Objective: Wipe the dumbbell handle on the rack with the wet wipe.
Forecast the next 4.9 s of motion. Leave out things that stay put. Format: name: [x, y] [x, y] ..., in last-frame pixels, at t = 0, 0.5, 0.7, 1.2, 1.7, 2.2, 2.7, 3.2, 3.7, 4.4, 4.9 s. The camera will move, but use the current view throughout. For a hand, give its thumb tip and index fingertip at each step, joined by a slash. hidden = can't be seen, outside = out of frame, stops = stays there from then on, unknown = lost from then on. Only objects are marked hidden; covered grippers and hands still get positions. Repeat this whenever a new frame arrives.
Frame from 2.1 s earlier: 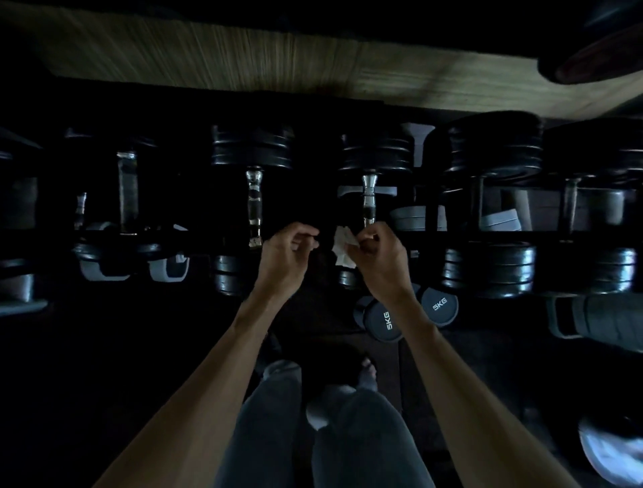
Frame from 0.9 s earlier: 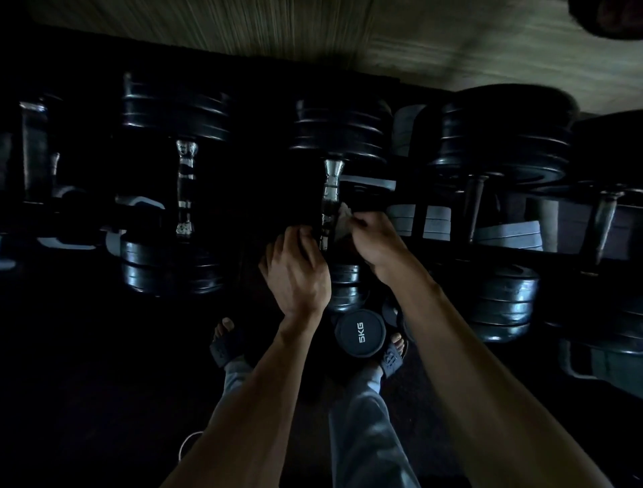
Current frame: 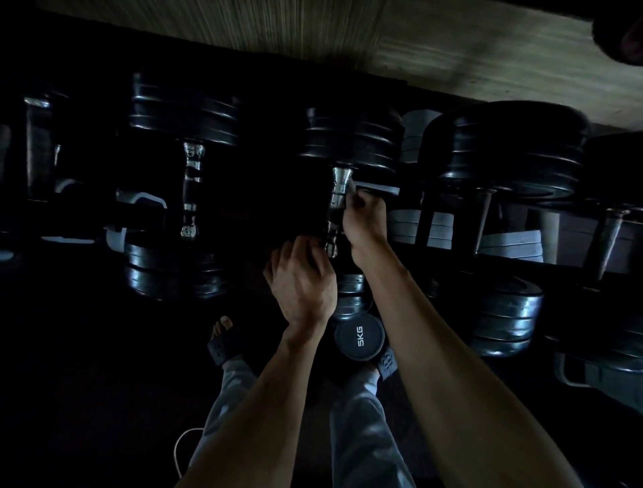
white wet wipe: [351, 188] [357, 183] [360, 176] [354, 193] [338, 237] [325, 184] [330, 175] [327, 195] [324, 218] [332, 232] [336, 242]
left hand: [312, 248]/[321, 248] [312, 250]/[323, 249] [313, 249]/[323, 247] [313, 249]/[323, 248] [346, 233]/[339, 225] [324, 189]/[328, 201] [332, 178]/[332, 190] [330, 196]/[326, 218] [322, 216]/[319, 235] [336, 225]/[330, 231] [344, 239]/[334, 238]
right hand: [352, 189]/[342, 207] [357, 182]/[350, 207] [359, 173]/[351, 189] [356, 195]/[349, 219] [362, 238]/[362, 228] [366, 253]/[348, 249] [368, 259]/[347, 259] [367, 259]/[347, 264] [365, 260]/[349, 266] [365, 258]/[349, 268] [360, 257]/[348, 252]

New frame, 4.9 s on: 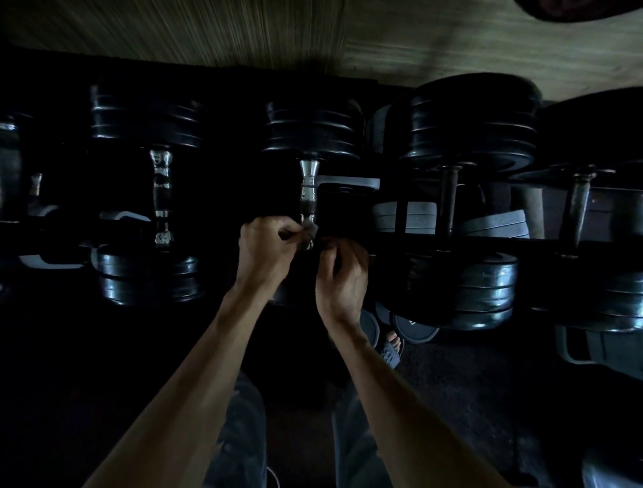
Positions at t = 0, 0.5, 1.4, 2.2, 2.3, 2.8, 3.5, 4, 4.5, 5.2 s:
white wet wipe: [308, 232] [310, 234] [302, 224] [307, 206] [307, 206] [304, 208] [302, 189] [304, 188] [302, 205] [314, 208]
left hand: [316, 229]/[307, 229] [279, 230]/[283, 226] [267, 236]/[284, 237] stops
right hand: [334, 245]/[323, 243] [317, 237]/[325, 235] [310, 234]/[302, 220] [310, 208]/[312, 188] [312, 208]/[318, 196] [304, 212]/[316, 209] [307, 189]/[312, 190] [311, 186]/[314, 190] [310, 205]/[312, 204] [314, 204]/[324, 208]

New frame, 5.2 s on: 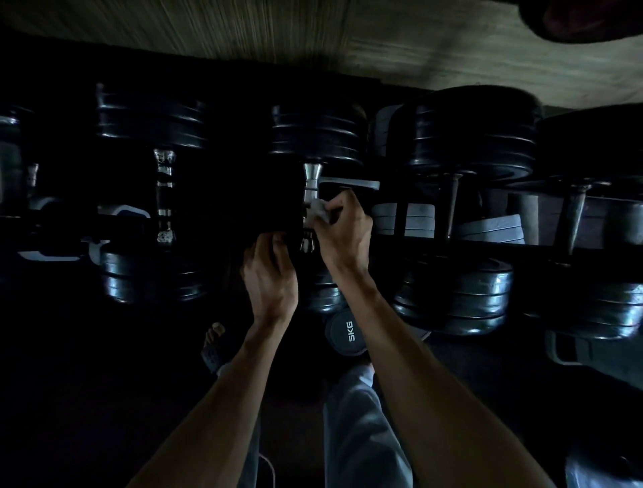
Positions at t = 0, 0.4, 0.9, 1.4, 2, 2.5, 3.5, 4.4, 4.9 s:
white wet wipe: [316, 211] [435, 220] [465, 219] [449, 230] [460, 193] [460, 204] [465, 208] [462, 200] [462, 187]
left hand: [273, 238]/[287, 240] [379, 248]/[378, 238] [423, 242]/[420, 238] [419, 241]/[423, 240] [418, 241]/[421, 238] [417, 241]/[417, 239] [418, 243]/[424, 238] [414, 244]/[427, 242] [412, 243]/[425, 243]
right hand: [317, 207]/[326, 212] [432, 220]/[447, 214] [461, 214]/[466, 218] [448, 226]/[468, 239] [454, 190]/[470, 214] [452, 200]/[472, 223] [461, 198]/[472, 221] [459, 201]/[453, 214] [466, 182]/[459, 202]

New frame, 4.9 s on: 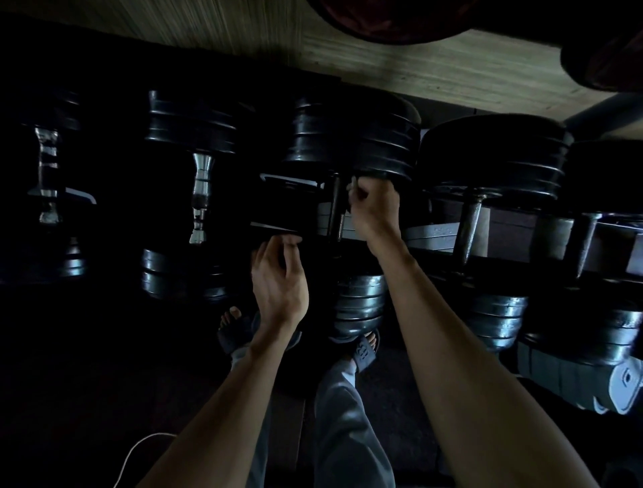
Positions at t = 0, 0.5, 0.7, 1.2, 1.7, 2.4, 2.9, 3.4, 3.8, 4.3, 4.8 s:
white wet wipe: [353, 188] [347, 217] [351, 196] [353, 188] [348, 219] [335, 227] [328, 187] [328, 191] [326, 204] [326, 187] [325, 210]
left hand: [284, 240]/[303, 242] [286, 243]/[304, 243] [284, 242]/[303, 243] [284, 243]/[304, 243] [287, 244]/[305, 244] [332, 231]/[329, 233] [328, 194]/[331, 207] [328, 197]/[333, 206] [324, 207]/[328, 220] [324, 188]/[328, 191] [323, 215]/[324, 229]
right hand: [356, 183]/[350, 202] [350, 216]/[347, 238] [355, 189]/[346, 205] [353, 194]/[346, 209] [351, 215]/[346, 231] [355, 233]/[361, 222] [373, 242]/[357, 234] [371, 249]/[355, 255] stops

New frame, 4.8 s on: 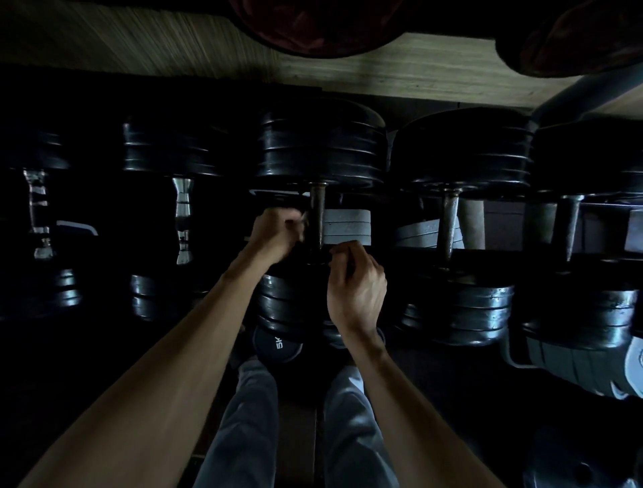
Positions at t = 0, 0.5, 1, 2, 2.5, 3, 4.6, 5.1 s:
white wet wipe: [302, 219] [304, 242] [340, 262] [483, 229] [460, 250] [450, 252] hidden [459, 205]
left hand: [301, 224]/[303, 238] [301, 243]/[303, 251] [339, 261]/[337, 252] [436, 248]/[429, 250] [440, 253]/[435, 257] [438, 253]/[439, 260] unknown
right hand: [348, 254]/[334, 262] [348, 253]/[336, 264] [355, 266]/[357, 256] [484, 227]/[474, 221] [460, 259]/[453, 247] [457, 249]/[464, 252] unknown

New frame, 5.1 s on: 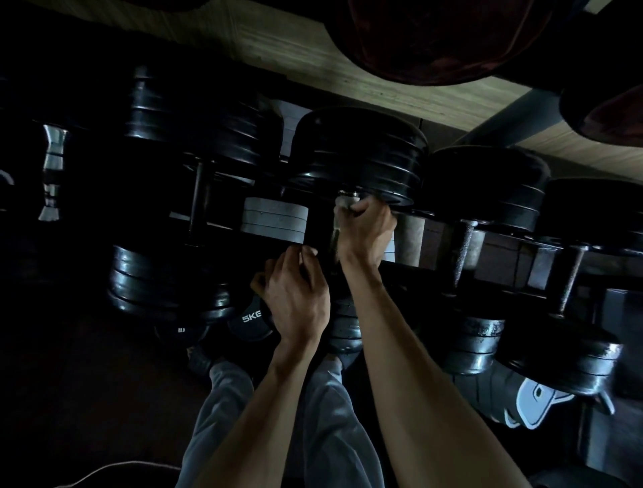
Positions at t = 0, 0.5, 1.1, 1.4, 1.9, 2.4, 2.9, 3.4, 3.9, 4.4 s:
white wet wipe: [344, 208] [336, 238] [345, 205] [338, 230] [344, 212] [339, 237] [356, 240] [351, 252] [355, 251] [360, 248]
left hand: [304, 252]/[317, 256] [303, 265]/[312, 271] [304, 265]/[313, 270] [305, 266]/[315, 272] [303, 265]/[313, 271] [304, 266]/[314, 272] [304, 266]/[315, 271] [324, 255]/[324, 249] [341, 252]/[346, 241] [327, 261]/[335, 258]
right hand: [342, 201]/[344, 221] [336, 228]/[340, 243] [342, 206]/[339, 213] [337, 227]/[330, 225] [339, 212]/[336, 219] [341, 225]/[337, 244] [357, 233]/[355, 229] [354, 242]/[348, 237] [364, 252]/[361, 240] [360, 250]/[361, 237]

